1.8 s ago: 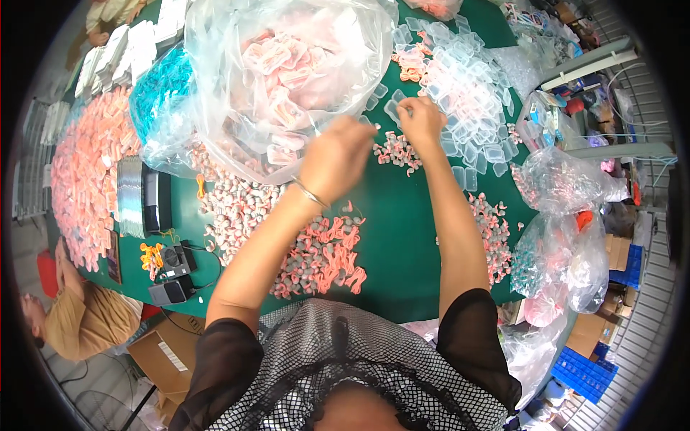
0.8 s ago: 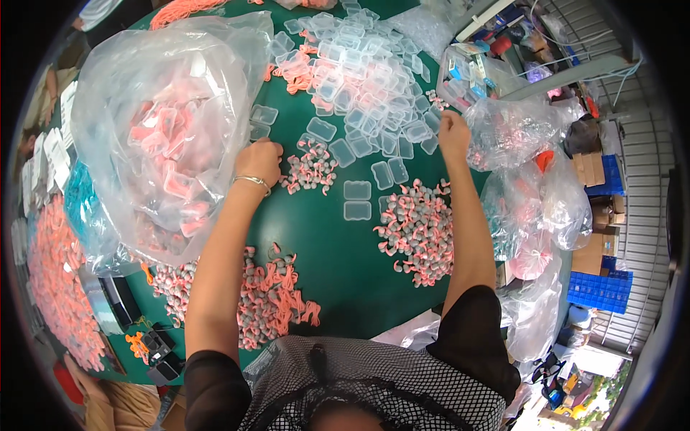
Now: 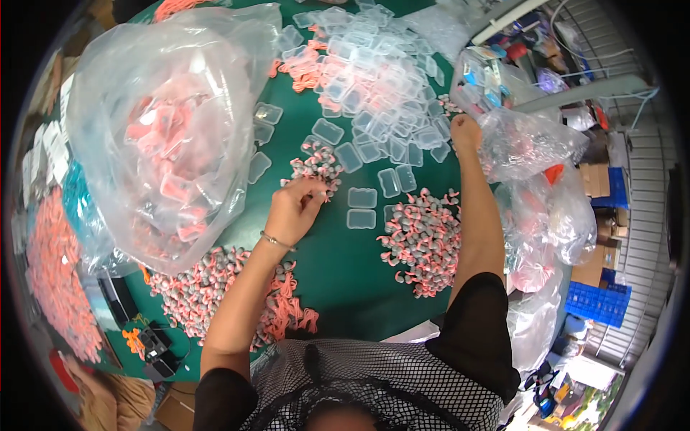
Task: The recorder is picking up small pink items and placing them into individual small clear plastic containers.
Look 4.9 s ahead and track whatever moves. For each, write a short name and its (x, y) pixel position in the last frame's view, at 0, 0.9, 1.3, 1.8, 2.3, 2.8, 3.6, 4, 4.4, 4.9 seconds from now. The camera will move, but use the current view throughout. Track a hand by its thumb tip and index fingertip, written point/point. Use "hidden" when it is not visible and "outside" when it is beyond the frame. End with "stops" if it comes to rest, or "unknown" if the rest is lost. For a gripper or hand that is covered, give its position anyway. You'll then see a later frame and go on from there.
clear hinged plastic case: (361, 208) (361, 208) (366, 204) (367, 208) (367, 207) (365, 208) (367, 212) (365, 225) hidden hidden
bundled pink cord: hidden hidden hidden hidden hidden (370, 204) (367, 213) (367, 223) hidden hidden
pink and grey earplug: (325, 194) (361, 220) hidden hidden hidden (363, 219) hidden hidden hidden hidden
left hand: (319, 197)/(323, 186) (361, 222)/(358, 218) (365, 226)/(362, 210) (367, 230)/(364, 208) (366, 228)/(364, 207) (362, 229)/(360, 207) (363, 225)/(358, 195) (361, 223)/(356, 214) (213, 144)/(200, 133) (169, 125)/(166, 108)
right hand: (457, 121)/(456, 122) (384, 214)/(380, 208) (375, 218)/(372, 212) (316, 82)/(314, 80) (309, 100)/(307, 94) (378, 206)/(377, 199) (379, 204)/(377, 189) (366, 227)/(366, 213) (353, 150)/(352, 138) (351, 125)/(347, 112)

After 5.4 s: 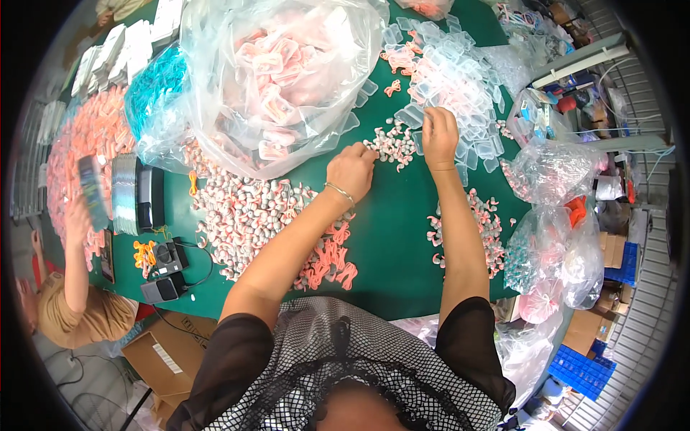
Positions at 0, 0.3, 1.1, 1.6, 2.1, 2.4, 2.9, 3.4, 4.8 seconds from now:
clear hinged plastic case: (412, 115) (429, 124) (420, 186) stops
bundled pink cord: (392, 87) (392, 87) (392, 87) (392, 87) (392, 87) (392, 87) (392, 87) (392, 87) (413, 193)
pink and grey earplug: hidden hidden hidden (370, 154) (398, 180) (409, 190) (410, 197) (412, 198) hidden
left hand: (371, 164)/(374, 158) (363, 152)/(367, 145) (360, 150)/(360, 148) (364, 157)/(366, 151) (391, 181)/(396, 177) (403, 191)/(408, 186) (406, 198)/(409, 193) (408, 207)/(412, 187) (407, 205)/(410, 185)
right hand: (426, 117)/(426, 110) (445, 125)/(447, 118) (471, 154)/(472, 152) (498, 129)/(498, 127) (500, 138)/(501, 136) (518, 145)/(518, 141) (417, 201)/(415, 195) (424, 182)/(423, 176) (422, 195)/(421, 189)

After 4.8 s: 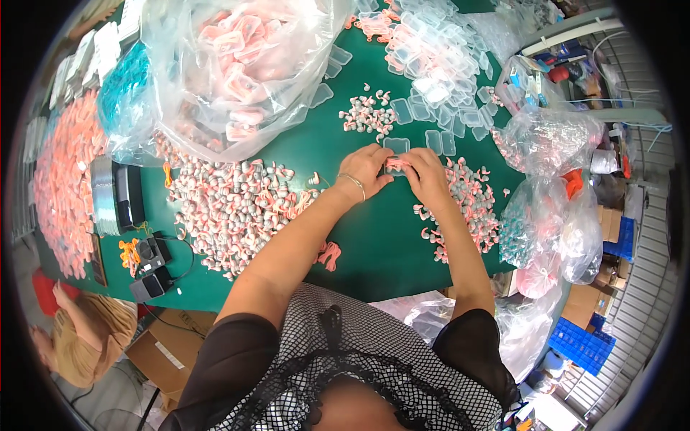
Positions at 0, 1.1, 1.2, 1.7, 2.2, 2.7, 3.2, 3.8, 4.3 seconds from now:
clear hinged plastic case: (411, 110) (411, 110) (411, 110) (411, 110) (408, 110) (407, 112) (410, 142) (402, 145) (402, 145)
left hand: (390, 177)/(391, 155) (397, 166)/(396, 154) (395, 166)/(393, 156) (303, 45)/(290, 38) (311, 68)/(318, 57) (349, 134)/(347, 122) (347, 136)/(349, 129) (336, 140)/(339, 137) (333, 145)/(337, 139)
right hand: (405, 166)/(403, 159) (404, 172)/(405, 157) (402, 172)/(405, 158) (419, 142)/(418, 132) (404, 119)/(412, 101) (411, 129)/(404, 97) (405, 165)/(414, 149) (500, 112)/(500, 108) (500, 106)/(503, 112)

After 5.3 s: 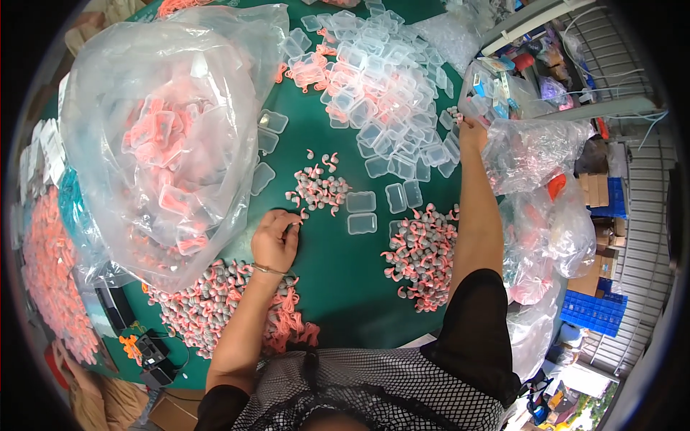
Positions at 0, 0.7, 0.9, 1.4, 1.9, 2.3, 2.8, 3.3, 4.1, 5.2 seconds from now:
bundled pink cord: hidden hidden hidden hidden hidden hidden (310, 98) (379, 213) (360, 219) (364, 220)
pink and grey earplug: (302, 217) (299, 217) (321, 222) (360, 224) (362, 224) (361, 224) (359, 225) (358, 225) hidden hidden
left hand: (293, 225)/(296, 219) (289, 223)/(295, 219) (317, 223)/(321, 219) (355, 223)/(356, 219) (358, 232)/(357, 213) (362, 234)/(360, 213) (361, 231)/(360, 213) (358, 232)/(356, 215) (358, 231)/(353, 213) (361, 230)/(354, 203)
right hand: (461, 118)/(464, 118) (468, 123)/(466, 121) (444, 160)/(442, 153) (368, 226)/(368, 218) (342, 130)/(338, 124) (309, 82)/(310, 80) (316, 95)/(309, 88) (381, 208)/(372, 200) (369, 214)/(369, 209) (375, 208)/(374, 197)

